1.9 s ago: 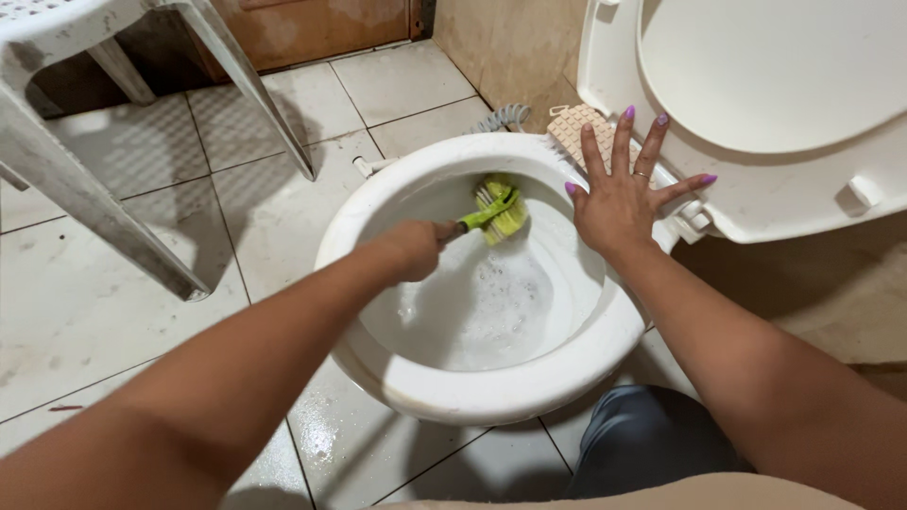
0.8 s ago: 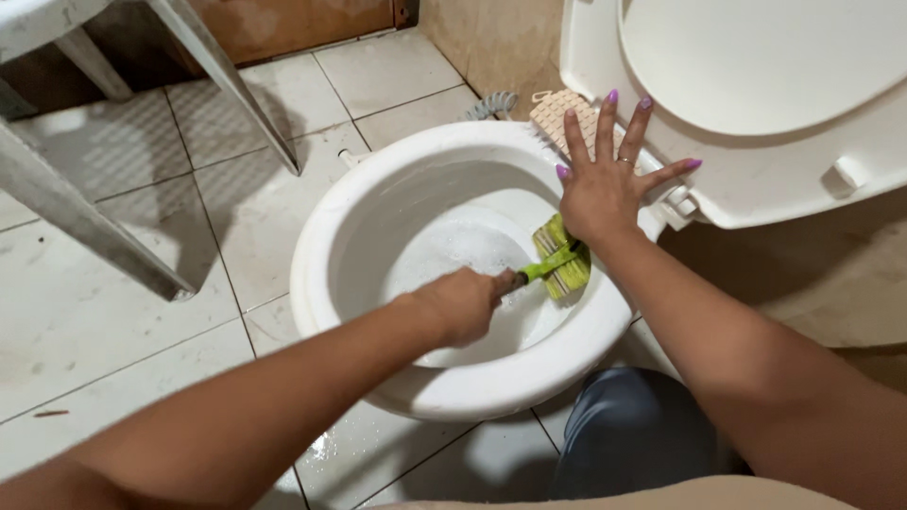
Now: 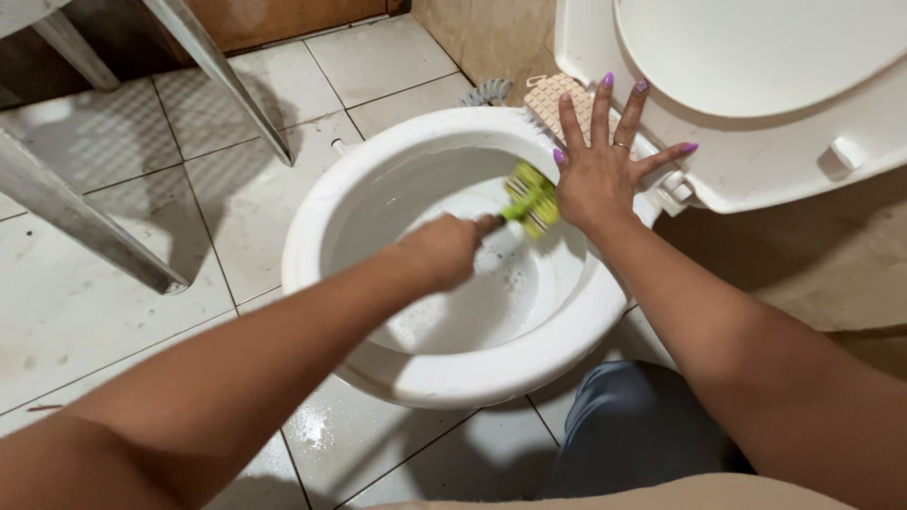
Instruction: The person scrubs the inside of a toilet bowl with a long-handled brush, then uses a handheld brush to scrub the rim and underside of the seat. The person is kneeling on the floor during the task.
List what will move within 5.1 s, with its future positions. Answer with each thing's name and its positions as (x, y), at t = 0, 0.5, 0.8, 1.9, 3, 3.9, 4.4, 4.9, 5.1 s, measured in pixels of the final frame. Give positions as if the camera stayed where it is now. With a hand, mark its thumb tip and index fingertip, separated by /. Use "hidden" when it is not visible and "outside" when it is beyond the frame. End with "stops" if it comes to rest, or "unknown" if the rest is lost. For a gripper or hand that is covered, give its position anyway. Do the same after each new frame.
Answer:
long-handled toilet brush with green head: (527, 204) (469, 185) (374, 261) (517, 298) (535, 265) (442, 198) (519, 262) (530, 269) (521, 290)
left hand: (461, 249)/(496, 222) (393, 215)/(435, 197) (354, 245)/(356, 240) (447, 319)/(483, 311) (460, 294)/(506, 281) (381, 219)/(403, 211) (447, 288)/(493, 271) (465, 290)/(504, 283) (453, 296)/(493, 297)

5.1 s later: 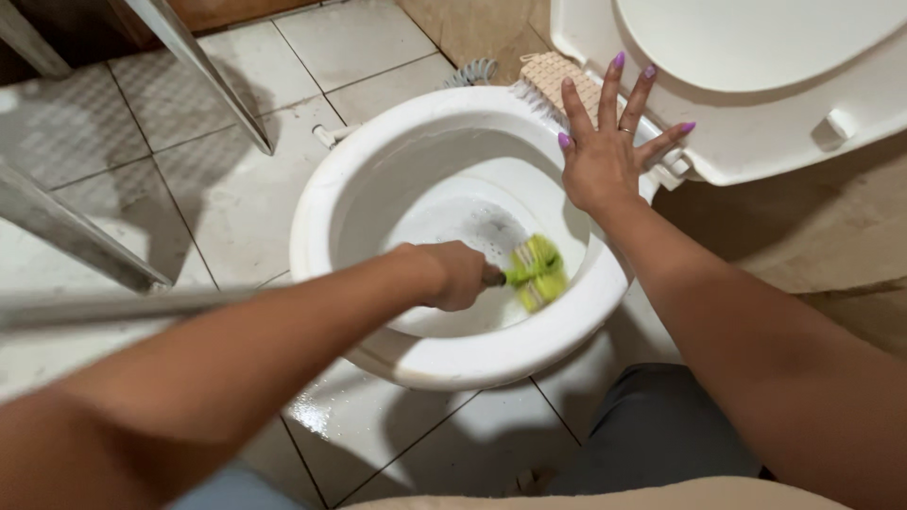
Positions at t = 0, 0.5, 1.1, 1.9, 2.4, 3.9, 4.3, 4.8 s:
long-handled toilet brush with green head: (533, 273) (551, 249) (438, 302) (421, 243) (494, 234) (464, 273) (487, 258) (486, 270)
left hand: (466, 283)/(504, 281) (485, 254)/(512, 249) (385, 290)/(386, 299) (362, 240)/(375, 245) (369, 247)/(416, 214) (317, 299)/(345, 283) (356, 281)/(394, 269) (350, 298)/(383, 284)

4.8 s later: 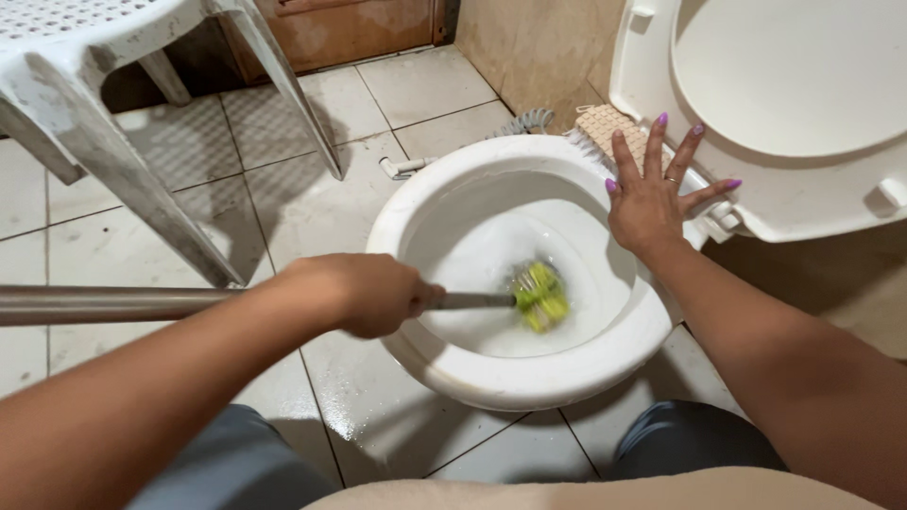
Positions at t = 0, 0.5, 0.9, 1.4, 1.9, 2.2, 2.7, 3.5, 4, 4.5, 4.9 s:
long-handled toilet brush with green head: (534, 297) (549, 325) (561, 306) (546, 289) (582, 317) (516, 327) (535, 214) (513, 296) (591, 268) (573, 232) (567, 235)
left hand: (413, 309)/(440, 302) (413, 345)/(444, 329) (423, 344)/(455, 326) (417, 338)/(455, 318) (408, 336)/(435, 324) (346, 263)/(346, 282) (400, 209)/(415, 201) (359, 289)/(380, 287) (433, 295)/(472, 275) (432, 285)/(445, 270) (442, 298)/(452, 280)

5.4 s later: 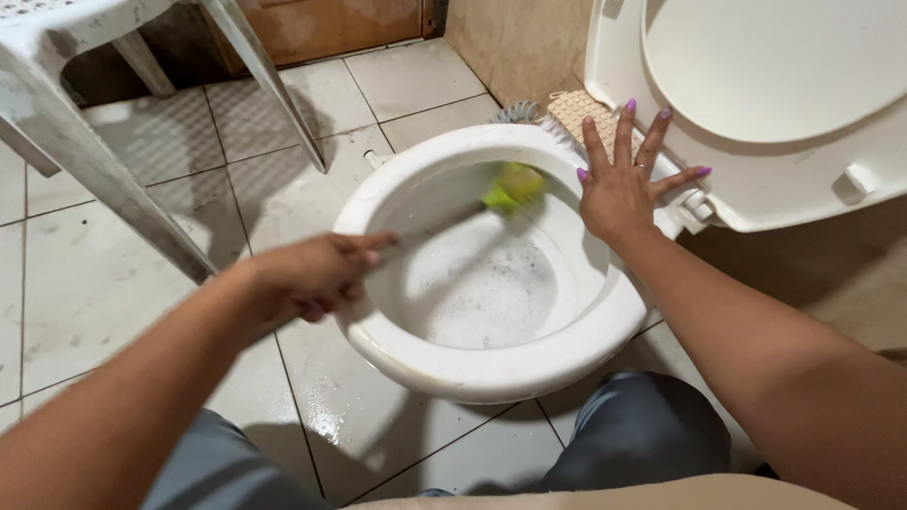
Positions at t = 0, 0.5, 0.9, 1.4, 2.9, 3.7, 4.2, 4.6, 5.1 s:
long-handled toilet brush with green head: (510, 191) (481, 199) (547, 253) (480, 271) (424, 246) (505, 220) (451, 295) (560, 257) (453, 246)
left hand: (377, 257)/(394, 243) (356, 270)/(374, 257) (417, 306)/(438, 288) (341, 307)/(364, 290) (302, 247)/(324, 249) (389, 257)/(408, 241) (295, 319)/(322, 315) (407, 299)/(430, 282) (301, 291)/(352, 284)
right hand: (583, 179)/(587, 125) (580, 174)/(582, 124) (584, 169)/(580, 122) (582, 167)/(578, 114) (573, 171)/(575, 120) stops

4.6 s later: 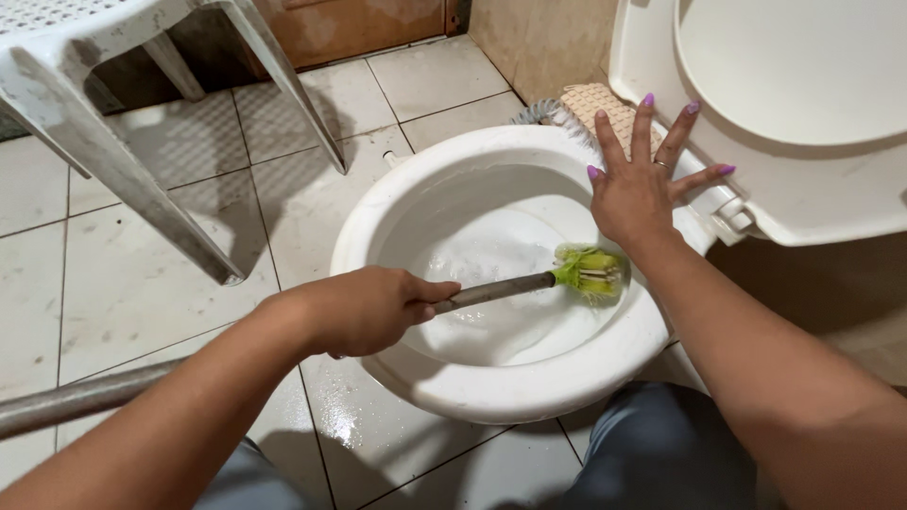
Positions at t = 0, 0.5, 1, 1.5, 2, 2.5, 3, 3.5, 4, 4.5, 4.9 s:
long-handled toilet brush with green head: (584, 272) (471, 258) (585, 284) (478, 232) (540, 326) (524, 246) (484, 314) (532, 239) (454, 283) (545, 259) (455, 264)
left hand: (422, 312)/(446, 294) (315, 302)/(367, 294) (438, 330)/(475, 306) (344, 280)/(385, 262) (388, 325)/(417, 320) (388, 282)/(421, 264) (329, 315)/(360, 310) (390, 275)/(442, 254) (307, 286)/(365, 288) (411, 285)/(447, 266) (324, 271)/(368, 271)

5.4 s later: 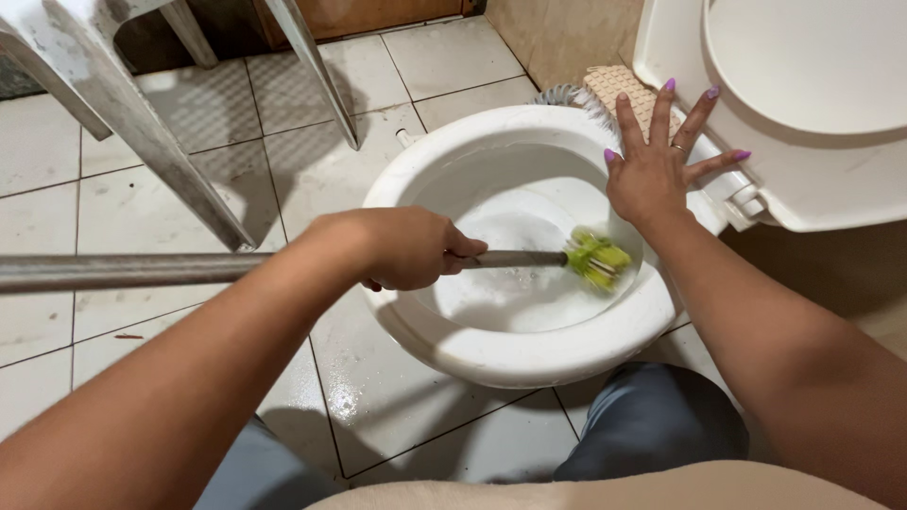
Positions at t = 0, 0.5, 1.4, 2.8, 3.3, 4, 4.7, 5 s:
long-handled toilet brush with green head: (592, 259) (520, 200) (586, 239) (524, 183) (540, 298) (530, 174) (572, 230) (576, 295)
left hand: (451, 271)/(482, 260) (396, 234)/(431, 216) (436, 259)/(481, 252) (390, 207)/(437, 205) (408, 270)/(437, 275) (393, 237)/(417, 222) (491, 275)/(503, 259) (472, 306)/(500, 294)

